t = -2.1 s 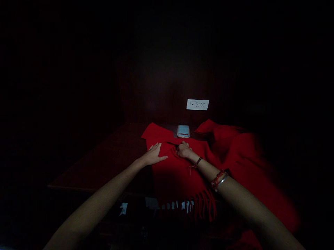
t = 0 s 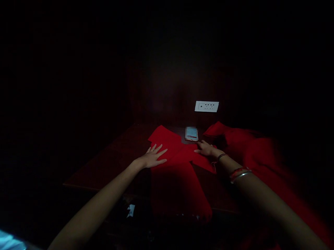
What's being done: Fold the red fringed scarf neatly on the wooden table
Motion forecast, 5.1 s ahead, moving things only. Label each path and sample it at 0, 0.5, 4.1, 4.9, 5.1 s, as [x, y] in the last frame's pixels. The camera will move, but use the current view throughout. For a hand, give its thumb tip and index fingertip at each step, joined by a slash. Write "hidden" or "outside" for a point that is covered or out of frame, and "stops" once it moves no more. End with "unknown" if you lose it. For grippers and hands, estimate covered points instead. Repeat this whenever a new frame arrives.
red fringed scarf: [175, 165] [174, 165] [175, 166] [248, 158] [243, 152]
right hand: [196, 151]/[195, 144] [210, 138]/[206, 133] [175, 142]/[178, 141] [266, 128]/[268, 129] [257, 118]/[258, 115]

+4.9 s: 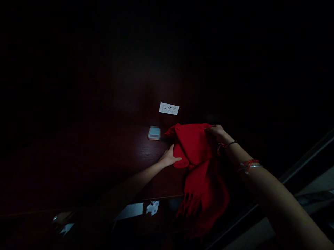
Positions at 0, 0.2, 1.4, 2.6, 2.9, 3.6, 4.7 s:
red fringed scarf: [194, 151] [191, 147] [131, 162] [138, 158] [138, 160] [142, 159] [141, 158]
right hand: [205, 129]/[206, 130] [200, 121]/[201, 119] [154, 151]/[156, 150] [147, 177]/[151, 177] [154, 173]/[154, 174] [162, 165]/[163, 154] [162, 163]/[157, 154]

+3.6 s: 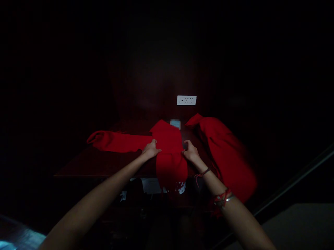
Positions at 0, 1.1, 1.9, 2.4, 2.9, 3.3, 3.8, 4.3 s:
left hand: [161, 149]/[157, 142] [158, 149]/[161, 143] [168, 165]/[170, 155] [167, 158]/[168, 147] [125, 134]/[121, 128] [109, 134]/[103, 130] [119, 126]/[122, 124] unknown
right hand: [183, 151]/[184, 142] [184, 149]/[178, 142] [183, 157]/[182, 147] [177, 154]/[178, 143] [162, 143]/[163, 132] [160, 146]/[161, 140] unknown

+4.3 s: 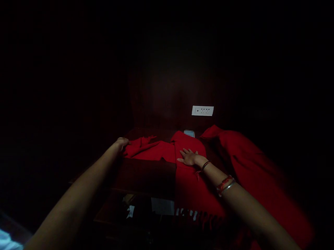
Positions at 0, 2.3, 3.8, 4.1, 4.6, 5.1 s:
right hand: [176, 159]/[180, 151] [177, 156]/[173, 149] [173, 147]/[173, 139] [173, 130]/[174, 123] [175, 132]/[176, 134] [171, 161]/[171, 153]

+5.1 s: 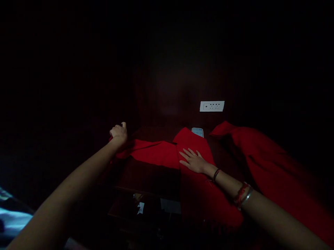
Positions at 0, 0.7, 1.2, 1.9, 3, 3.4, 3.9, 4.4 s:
red fringed scarf: [184, 161] [188, 164] [188, 164] [191, 165] stops
left hand: [124, 133]/[119, 127] [156, 146]/[158, 140] [172, 159]/[173, 150] [177, 168]/[173, 151] [179, 173]/[172, 154] [178, 166]/[172, 152] [178, 168]/[171, 153] [174, 169]/[166, 153]

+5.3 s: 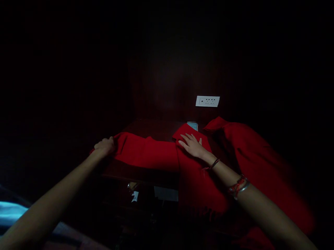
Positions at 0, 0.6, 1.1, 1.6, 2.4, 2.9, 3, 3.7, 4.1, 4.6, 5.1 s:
red fringed scarf: [182, 158] [186, 160] [188, 159] [189, 158] [178, 159] [170, 152] stops
left hand: [118, 142]/[114, 140] [188, 128]/[189, 124] [178, 145]/[179, 134] [181, 114]/[185, 113] [169, 147]/[165, 140] [151, 131]/[152, 123] [151, 123]/[154, 117] [155, 133]/[153, 125] [144, 129]/[149, 120] [153, 136]/[152, 130] [157, 137]/[158, 136]
right hand: [179, 142]/[181, 136] [190, 124]/[182, 126] [195, 131]/[192, 125] [191, 134]/[189, 131] [180, 158]/[177, 147] [173, 149]/[175, 141] [174, 148]/[175, 140] unknown

